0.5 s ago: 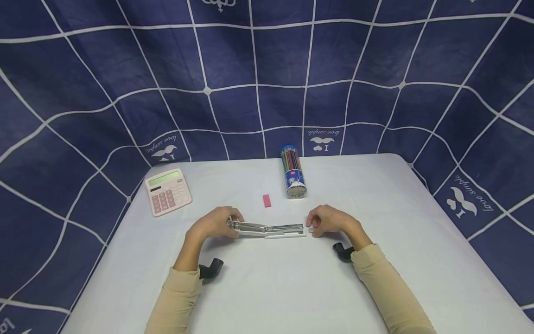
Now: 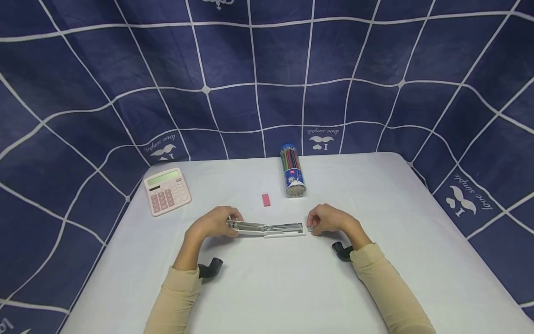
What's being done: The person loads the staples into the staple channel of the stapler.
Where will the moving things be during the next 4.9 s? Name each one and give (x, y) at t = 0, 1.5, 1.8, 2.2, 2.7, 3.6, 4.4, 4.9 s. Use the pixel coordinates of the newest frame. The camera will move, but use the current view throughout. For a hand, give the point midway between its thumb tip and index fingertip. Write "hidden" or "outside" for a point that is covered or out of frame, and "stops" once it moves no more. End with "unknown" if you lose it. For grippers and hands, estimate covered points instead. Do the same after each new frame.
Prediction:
small silver strip of staples: (310, 228) (301, 225) (298, 225) (294, 226) (292, 226) hidden hidden hidden
right hand: (311, 234) (299, 229) (296, 229) (291, 229) (290, 230) (294, 231) stops

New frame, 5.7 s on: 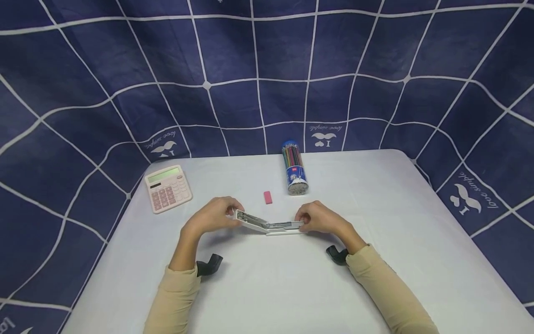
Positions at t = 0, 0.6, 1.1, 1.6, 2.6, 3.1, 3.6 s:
white and metal stapler: (269, 225) (272, 225) (277, 223) (280, 223) (288, 221) stops
left hand: (237, 220) (248, 215) (262, 212) (272, 213) (294, 217) (296, 223) (296, 224)

